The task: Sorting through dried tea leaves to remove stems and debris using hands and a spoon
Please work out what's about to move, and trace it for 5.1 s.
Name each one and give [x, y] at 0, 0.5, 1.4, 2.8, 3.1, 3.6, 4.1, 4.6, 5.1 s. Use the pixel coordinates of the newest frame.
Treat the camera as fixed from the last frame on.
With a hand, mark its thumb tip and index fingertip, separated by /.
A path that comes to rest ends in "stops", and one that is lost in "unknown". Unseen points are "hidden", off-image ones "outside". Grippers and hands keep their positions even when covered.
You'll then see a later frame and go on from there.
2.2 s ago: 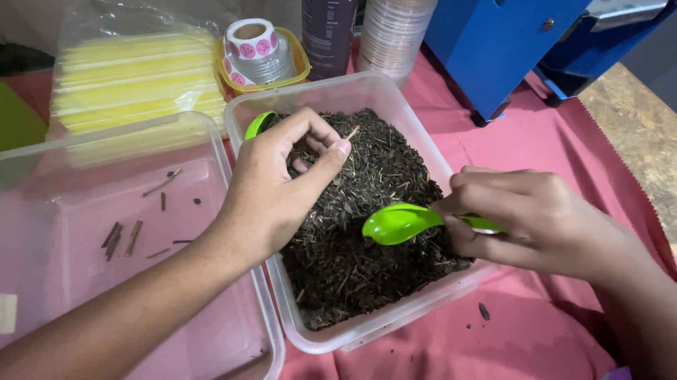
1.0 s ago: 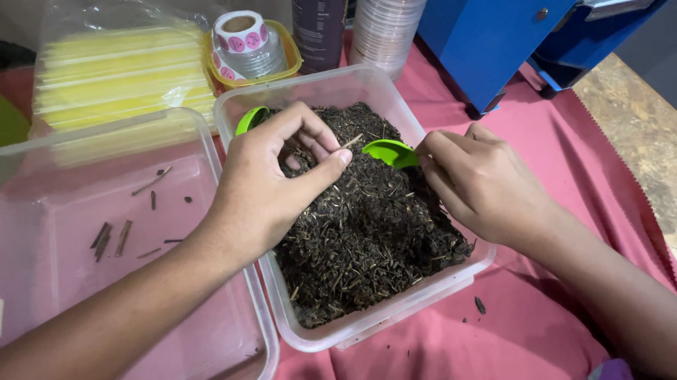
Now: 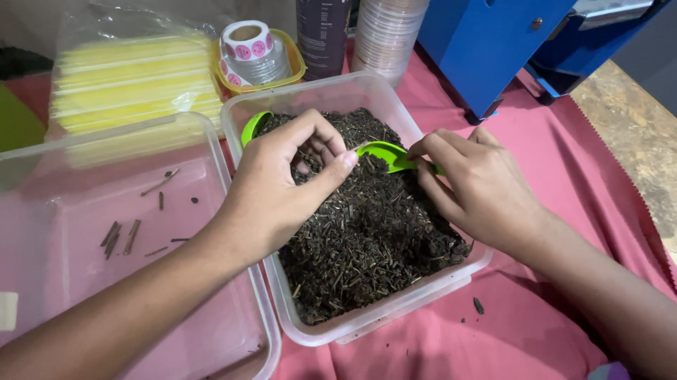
green plastic spoon: [396, 158] [394, 162] [394, 162] [394, 162] [394, 162] [394, 162] [402, 168] [420, 145] [378, 128]
thin light-brown tea stem: [359, 148] [371, 176] hidden hidden hidden hidden [148, 243] stops
left hand: [353, 157]/[342, 163] [365, 183]/[352, 183] [388, 202]/[367, 205] [260, 173]/[258, 174] [270, 177]/[271, 165] [356, 199]/[357, 180] [340, 156]/[339, 148] [319, 142]/[323, 138] [297, 123]/[304, 128]
right hand: [420, 166]/[415, 156] [419, 158]/[429, 145] [408, 191]/[397, 184] [278, 165]/[276, 161] [340, 125]/[359, 123] [428, 175]/[444, 141] [441, 175]/[447, 177] [448, 154]/[448, 135] [404, 139]/[417, 148]

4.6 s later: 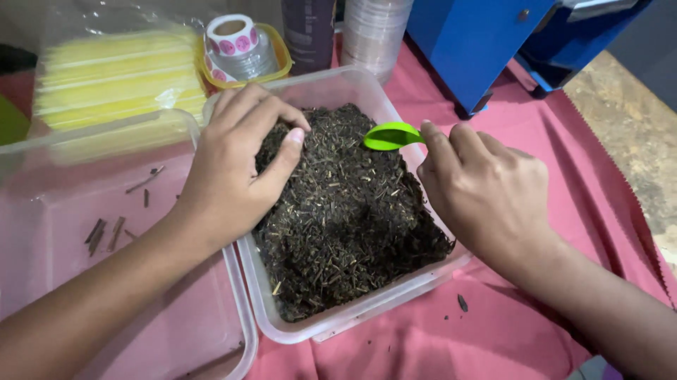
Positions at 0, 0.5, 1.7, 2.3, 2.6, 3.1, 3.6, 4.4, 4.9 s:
green plastic spoon: [396, 135] [359, 120] [354, 125] [301, 148] [335, 139] [365, 192] [364, 129] [365, 144] [362, 145]
left hand: [298, 134]/[302, 130] [276, 115]/[284, 120] [263, 107]/[277, 119] [239, 98]/[265, 115] [240, 99]/[266, 116] [242, 98]/[264, 119] [249, 101]/[267, 118] [317, 177]/[311, 169] [318, 178]/[309, 168]
right hand: [430, 145]/[430, 127] [390, 131]/[402, 141] [380, 129]/[384, 115] [349, 145]/[315, 136] [395, 134]/[363, 117] [409, 183]/[376, 178] [406, 117]/[389, 107] [398, 139]/[400, 143] [389, 141]/[405, 134]

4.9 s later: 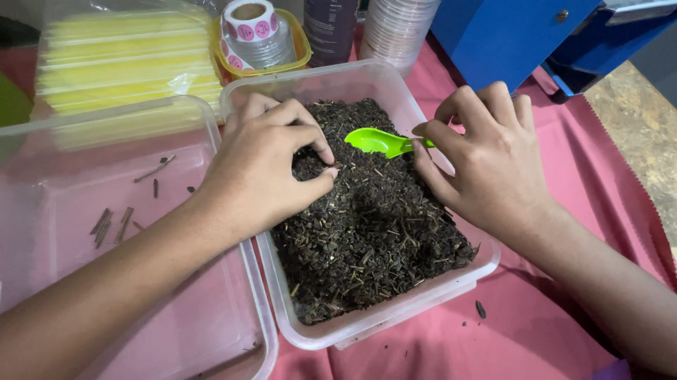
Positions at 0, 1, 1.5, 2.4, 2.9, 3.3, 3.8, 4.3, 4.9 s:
thick brown tea stem: [334, 167] [363, 183] [373, 186] [391, 192] [396, 192] [390, 195] [393, 193] [393, 184] [388, 183]
left hand: [336, 175]/[327, 165] [365, 185]/[360, 165] [373, 191]/[377, 199] [382, 195]/[370, 190] [378, 187]/[378, 192] [383, 192]/[373, 182] [383, 193]/[376, 190] [377, 191]/[378, 177] [370, 177]/[363, 179]
right hand: [414, 140]/[430, 133] [382, 201]/[381, 170] [391, 205]/[394, 199] [396, 205]/[385, 181] [403, 197]/[392, 187] [397, 205]/[390, 187] [400, 200]/[390, 185] [415, 192]/[387, 175] [400, 187]/[389, 155]

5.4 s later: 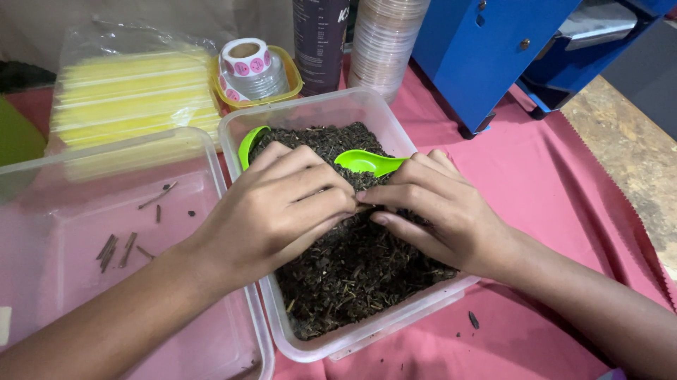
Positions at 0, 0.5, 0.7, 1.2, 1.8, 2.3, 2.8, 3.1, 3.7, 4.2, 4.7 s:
left hand: [350, 207]/[345, 209] [352, 214]/[357, 211] [356, 213]/[358, 209] [355, 209]/[350, 206] [352, 214]/[359, 208] [355, 211]/[356, 207] [357, 213]/[356, 214] [356, 212]/[355, 213] [360, 215]/[363, 206] [356, 204]/[354, 199] [361, 212]/[353, 204]
right hand: [377, 218]/[363, 196] [376, 208]/[367, 202] [377, 212]/[368, 204] [370, 216]/[367, 190] [377, 205]/[377, 195] [375, 208]/[372, 197] stops

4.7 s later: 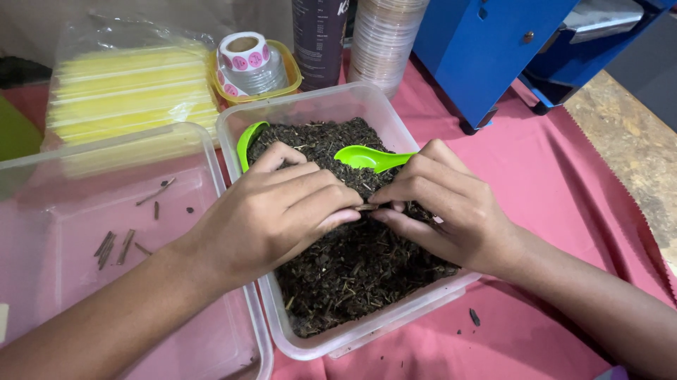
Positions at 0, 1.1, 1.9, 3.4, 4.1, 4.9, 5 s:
thick brown tea stem: [366, 207] [374, 209] [370, 206] [378, 205] [360, 198] [343, 170] [343, 169]
left hand: [361, 210]/[353, 202] [355, 213]/[362, 210] [360, 205]/[358, 201] [354, 197]/[364, 207] [358, 187]/[345, 191] [336, 181]/[332, 176] [336, 181]/[331, 176]
right hand: [373, 214]/[372, 197] [383, 214]/[377, 206] [377, 213]/[377, 199] [387, 212]/[380, 204] [401, 168]/[397, 157] [411, 168]/[414, 161] [404, 172]/[398, 159]

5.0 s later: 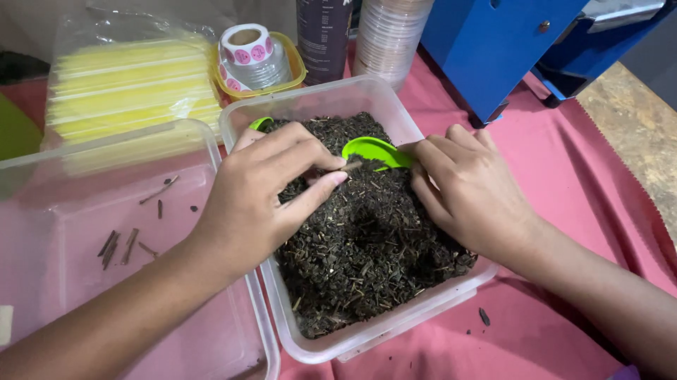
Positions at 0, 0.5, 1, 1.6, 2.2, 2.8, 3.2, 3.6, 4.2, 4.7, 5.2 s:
green plastic spoon: [381, 152] [376, 165] [384, 180] [390, 213] [403, 143] [396, 157] [401, 173] [386, 173] [420, 230] [406, 154] [399, 174]
thick brown tea stem: [350, 167] [325, 137] [317, 133] [317, 135] [317, 137] [319, 141] [320, 143] [323, 143] stops
left hand: [343, 179]/[339, 174] [320, 147]/[311, 148] [316, 147]/[304, 142] [312, 143]/[303, 144] [312, 146]/[303, 147] [312, 147]/[303, 152] [313, 149]/[302, 152] [313, 149]/[302, 154] [317, 152]/[305, 156] stops
right hand: [412, 169]/[405, 154] [404, 177]/[391, 157] [393, 192]/[402, 190] [419, 221]/[414, 230] [423, 155]/[424, 149] [413, 170]/[411, 166] [422, 184]/[418, 185] [415, 179]/[397, 169] [449, 213]/[436, 222] [452, 161]/[416, 158] [422, 186]/[413, 191]

